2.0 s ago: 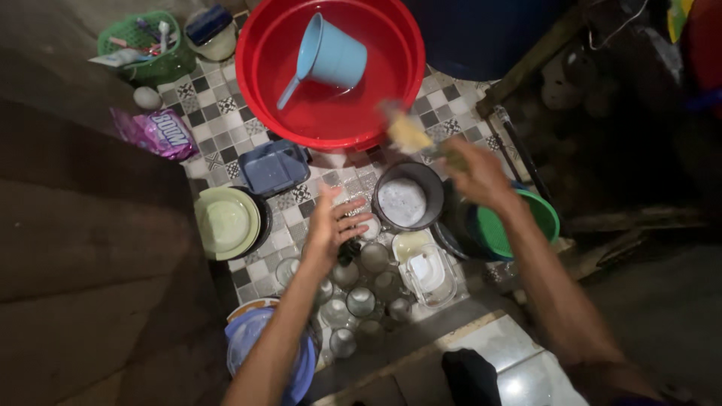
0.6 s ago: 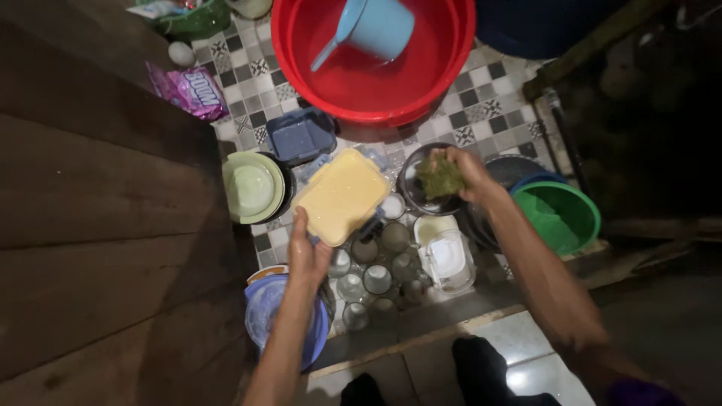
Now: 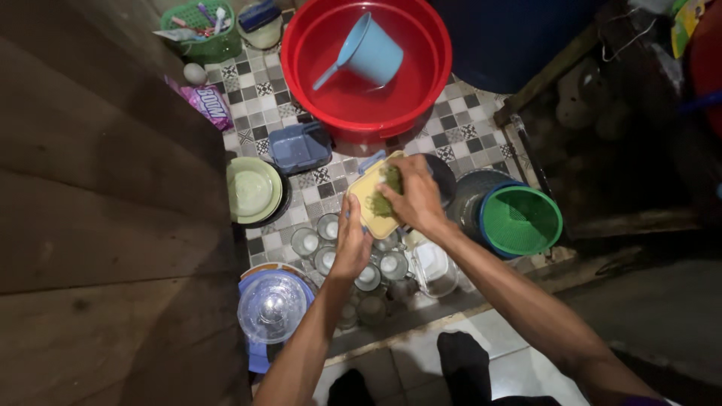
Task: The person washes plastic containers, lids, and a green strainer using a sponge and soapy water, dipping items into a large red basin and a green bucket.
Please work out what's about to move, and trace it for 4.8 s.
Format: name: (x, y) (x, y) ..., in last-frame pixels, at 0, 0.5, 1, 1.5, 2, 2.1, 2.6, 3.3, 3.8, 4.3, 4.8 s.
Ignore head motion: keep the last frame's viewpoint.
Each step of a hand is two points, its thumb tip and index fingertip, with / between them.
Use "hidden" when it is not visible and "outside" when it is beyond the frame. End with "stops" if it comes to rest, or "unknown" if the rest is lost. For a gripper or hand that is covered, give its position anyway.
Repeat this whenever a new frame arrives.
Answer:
yellow lunchbox lid with blue clips: (378, 195) (365, 203) (365, 184) (357, 197) (367, 207) (367, 205) (356, 194) (354, 197) (356, 185) (352, 195) (354, 204)
green scouring sponge: (387, 192) (370, 187) (350, 221) (379, 174) (378, 174) (369, 186) (365, 172) (374, 174) (340, 225) (399, 189) (405, 171)
left hand: (349, 199)/(366, 185) (330, 204)/(348, 189) (316, 196)/(340, 185) (317, 206)/(327, 192) (334, 211)/(342, 198) (333, 205)/(346, 196) (320, 196)/(333, 186) (315, 208)/(328, 195) (312, 201)/(322, 190) (310, 197)/(310, 191) (314, 204)/(315, 196)
right hand: (374, 193)/(385, 166) (377, 193)/(378, 181) (345, 228)/(344, 210) (379, 179)/(383, 166) (373, 173)/(376, 161) (363, 183)/(364, 171) (364, 190)/(361, 179) (380, 177)/(384, 160) (345, 237)/(339, 219) (418, 169)/(405, 173) (417, 139)/(408, 161)

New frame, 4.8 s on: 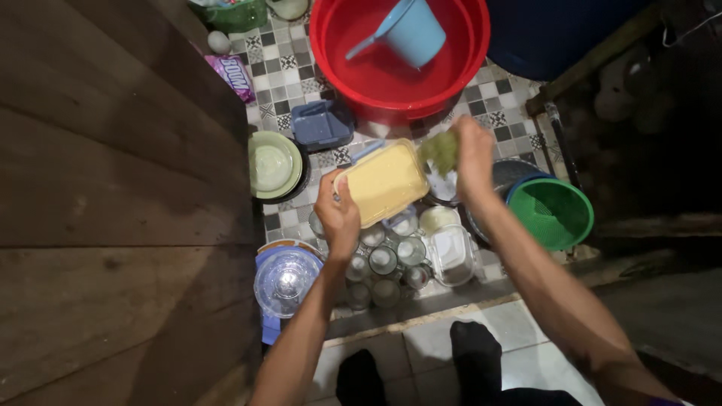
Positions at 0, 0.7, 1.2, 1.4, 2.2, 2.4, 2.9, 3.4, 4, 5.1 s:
yellow lunchbox lid with blue clips: (382, 182) (379, 172) (378, 161) (370, 163) (355, 155) (386, 159) (392, 179) (382, 188) (392, 207) (397, 195)
green scouring sponge: (440, 151) (382, 205) (380, 213) (394, 212) (428, 176) (386, 168) (404, 131) (410, 157) (417, 137) (416, 136)
left hand: (342, 178)/(343, 171) (344, 164)/(342, 149) (339, 167)/(340, 166) (334, 166)/(335, 164) (338, 172)/(324, 163) (386, 182)/(371, 149) (382, 183)/(379, 156) (365, 181)/(370, 171) (374, 202)/(377, 191) (289, 170)/(321, 153)
right hand: (457, 118)/(444, 141) (388, 209)/(380, 195) (358, 210)/(368, 198) (371, 207)/(391, 205) (423, 159)/(425, 161) (388, 168)/(385, 141) (385, 134)/(400, 129) (391, 157)/(396, 147) (405, 113)/(401, 128) (400, 125)/(396, 129)

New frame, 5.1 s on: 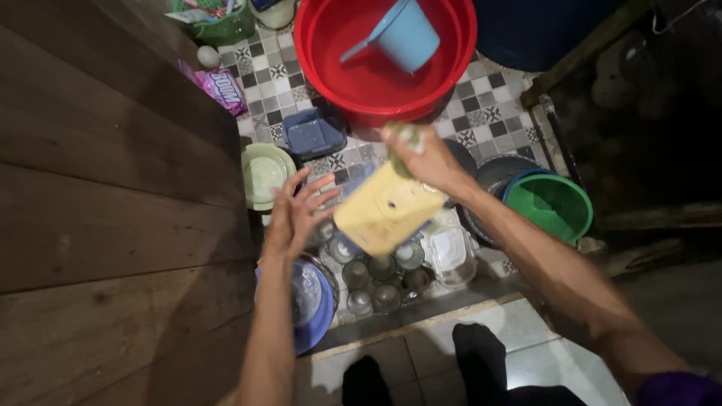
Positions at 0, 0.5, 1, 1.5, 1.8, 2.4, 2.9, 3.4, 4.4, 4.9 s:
yellow lunchbox lid with blue clips: (388, 208) (373, 210) (366, 213) (349, 205) (372, 201) (359, 200) (363, 190) (358, 195) (364, 200) (349, 192)
green scouring sponge: (404, 148) (402, 153) (383, 170) (392, 171) (390, 158) (424, 138) (399, 149) (354, 198) (342, 183) (342, 206)
left hand: (277, 191)/(310, 171) (368, 210)/(361, 193) (361, 215)/(359, 192) (328, 187)/(327, 175) (348, 203)/(350, 202) (328, 203)/(338, 197) (324, 197)/(344, 187) (322, 201)/(345, 193) (323, 208)/(332, 195) (315, 196)/(315, 190)
right hand: (387, 138)/(384, 142) (382, 143)/(377, 142) (370, 164)/(361, 152) (375, 159)/(365, 156) (381, 137)/(380, 160) (429, 111)/(417, 123) (396, 137)/(387, 150) (352, 215)/(349, 182) (346, 225)/(345, 206) (349, 203)/(341, 201)

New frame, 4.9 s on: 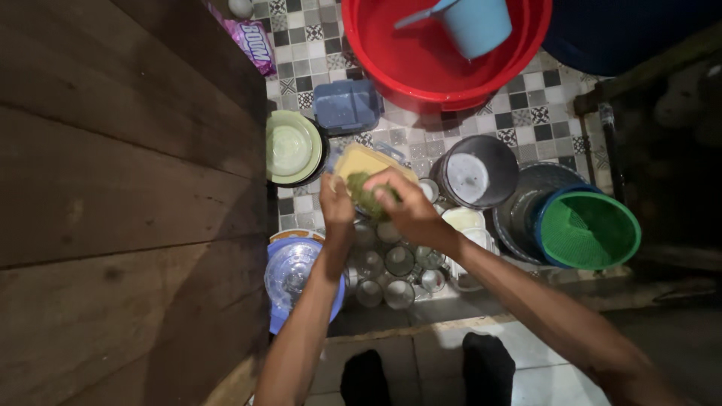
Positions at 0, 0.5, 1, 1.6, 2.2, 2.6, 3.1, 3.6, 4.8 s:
yellow lunchbox lid with blue clips: (375, 175) (337, 105) (337, 96) stops
green scouring sponge: (370, 193) (438, 158) (481, 168) (495, 223) (506, 271) (511, 275) (479, 228) (454, 167) (421, 169)
clear plastic lid with white rim: (468, 268) (468, 268) (468, 268) (465, 257) (482, 267) (475, 252) (413, 194) (373, 176) (424, 181)
left hand: (339, 175)/(339, 168) (328, 125)/(312, 123) (331, 107)/(293, 111) (386, 145)/(350, 122) (393, 198)/(381, 175) (435, 220)/(435, 227) (397, 195)/(390, 165) (359, 187)/(353, 156) (398, 167)/(405, 163)
right hand: (379, 191)/(369, 186) (449, 154)/(442, 151) (499, 155)/(488, 152) (467, 249)/(462, 220) (498, 274)/(491, 264) (504, 282)/(513, 279) (473, 216)/(468, 214) (457, 175)/(466, 163) (418, 184)/(420, 152)

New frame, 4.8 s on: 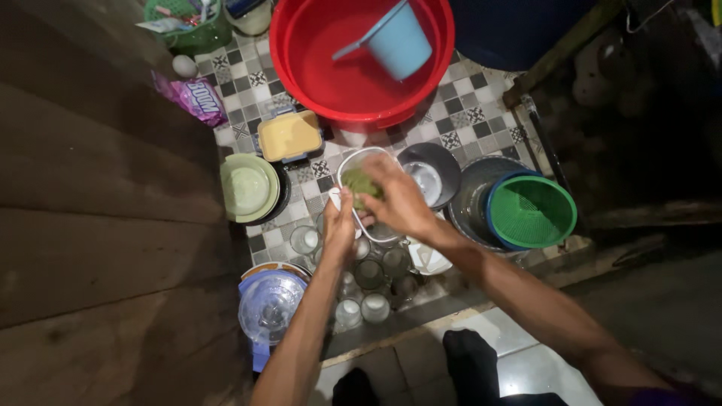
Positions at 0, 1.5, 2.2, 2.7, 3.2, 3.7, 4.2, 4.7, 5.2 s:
green scouring sponge: (361, 184) (348, 174) (341, 225) (341, 173) (345, 218) (352, 199) (365, 147) (385, 181) (402, 176)
clear plastic lid with white rim: (373, 194) (358, 203) (328, 192) (353, 186) (327, 168) (314, 159) (361, 204) (315, 203) (356, 199)
left hand: (346, 185)/(355, 182) (328, 192)/(339, 180) (288, 180)/(303, 163) (323, 188)/(334, 176) (291, 177)/(292, 159) (297, 191)/(293, 175) (326, 196)/(339, 188) (277, 196)/(288, 189) (382, 262)/(372, 214)
right hand: (361, 198)/(357, 169) (353, 177)/(346, 159) (352, 238)/(338, 224) (350, 185)/(338, 162) (344, 221)/(337, 203) (361, 202)/(353, 184) (366, 142)/(363, 134) (389, 161)/(375, 163) (394, 181)/(387, 171)

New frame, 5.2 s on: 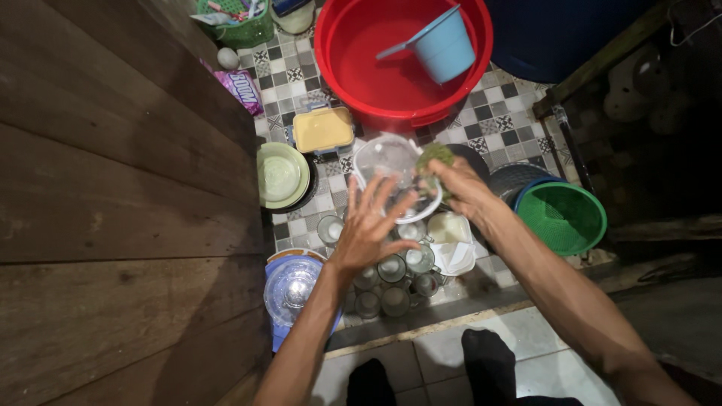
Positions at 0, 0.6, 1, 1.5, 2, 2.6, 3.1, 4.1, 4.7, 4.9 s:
green scouring sponge: (434, 167) (441, 144) (396, 165) (431, 156) (420, 165) (410, 164) (390, 193) (361, 141) (340, 142) (340, 145)
clear plastic lid with white rim: (396, 179) (388, 180) (397, 188) (390, 178) (394, 203) (380, 180) (362, 172) (336, 135) (323, 121) (324, 124)
left hand: (413, 244)/(410, 195) (366, 191)/(359, 172) (388, 209)/(378, 175) (371, 197)/(368, 174) (373, 188)/(376, 181) (356, 176)/(350, 174) (322, 176)/(329, 162) (327, 197)/(323, 189) (319, 216)/(327, 211) (328, 219)/(335, 215)
right hand: (427, 171)/(420, 162) (437, 157)/(438, 132) (399, 177)/(387, 158) (413, 156)/(414, 148) (402, 168)/(408, 151) (406, 173)/(404, 149) (378, 209)/(367, 183) (361, 156)/(358, 139) (343, 140)/(340, 141) (352, 147)/(331, 134)

